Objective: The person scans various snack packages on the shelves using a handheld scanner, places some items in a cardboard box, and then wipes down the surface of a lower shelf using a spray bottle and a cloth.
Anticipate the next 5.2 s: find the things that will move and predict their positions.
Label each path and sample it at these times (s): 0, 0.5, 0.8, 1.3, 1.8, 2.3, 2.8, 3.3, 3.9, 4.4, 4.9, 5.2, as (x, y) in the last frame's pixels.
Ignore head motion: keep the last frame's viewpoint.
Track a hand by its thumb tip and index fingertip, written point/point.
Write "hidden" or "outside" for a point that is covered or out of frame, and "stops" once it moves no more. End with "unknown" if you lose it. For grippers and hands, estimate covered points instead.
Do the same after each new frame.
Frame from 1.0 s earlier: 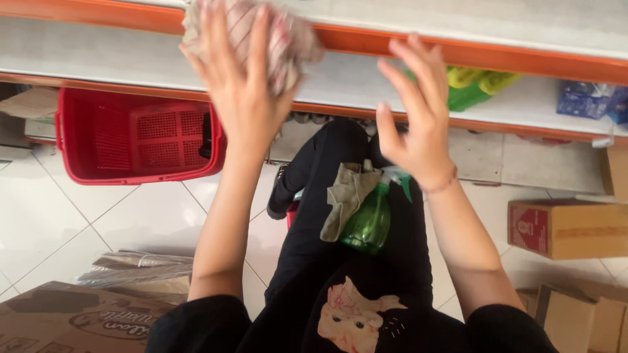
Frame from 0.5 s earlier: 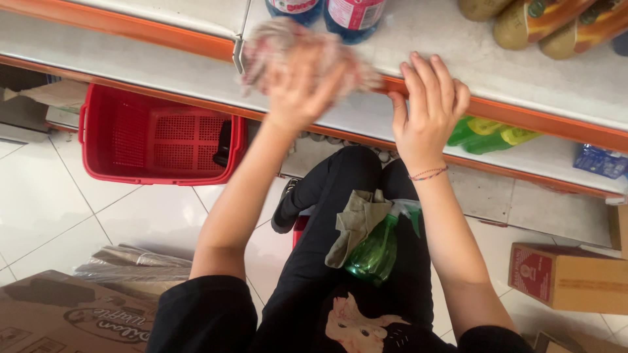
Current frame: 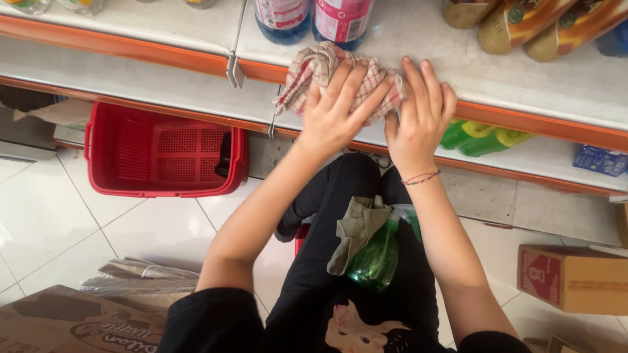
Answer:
red and white checkered cloth: (339, 82) (342, 83) (270, 77) (438, 97) (565, 125) (524, 122) outside outside outside outside (590, 129) (576, 121)
left hand: (373, 93)/(382, 72) (370, 103)/(385, 81) (293, 87)/(302, 64) (462, 115)/(494, 95) (596, 152)/outside (561, 125)/(566, 117) outside outside outside outside (598, 149)/outside (600, 157)/outside
right hand: (397, 102)/(400, 85) (397, 99)/(400, 74) (383, 94)/(397, 72) (537, 149)/(552, 132) (602, 171)/outside outside outside outside outside outside outside (612, 163)/outside

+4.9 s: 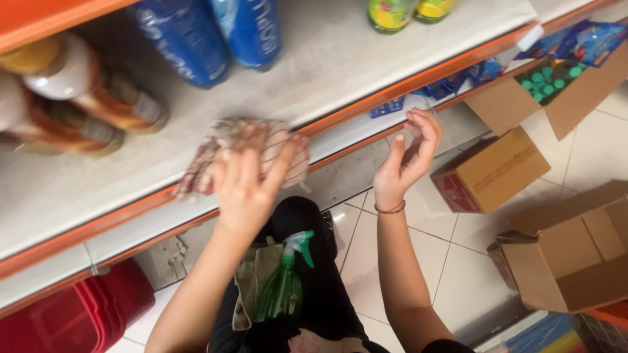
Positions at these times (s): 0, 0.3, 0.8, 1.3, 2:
red and white checkered cloth: (245, 155) (236, 152) (51, 235) outside (217, 324)
left hand: (277, 158)/(294, 132) (284, 163)/(289, 140) (94, 224)/(98, 210) (26, 270)/(5, 249) (202, 328)/(183, 305)
right hand: (402, 131)/(414, 113) (305, 156)/(304, 131) (268, 169)/(271, 141) (226, 236)/(221, 218) (231, 316)/(235, 280)

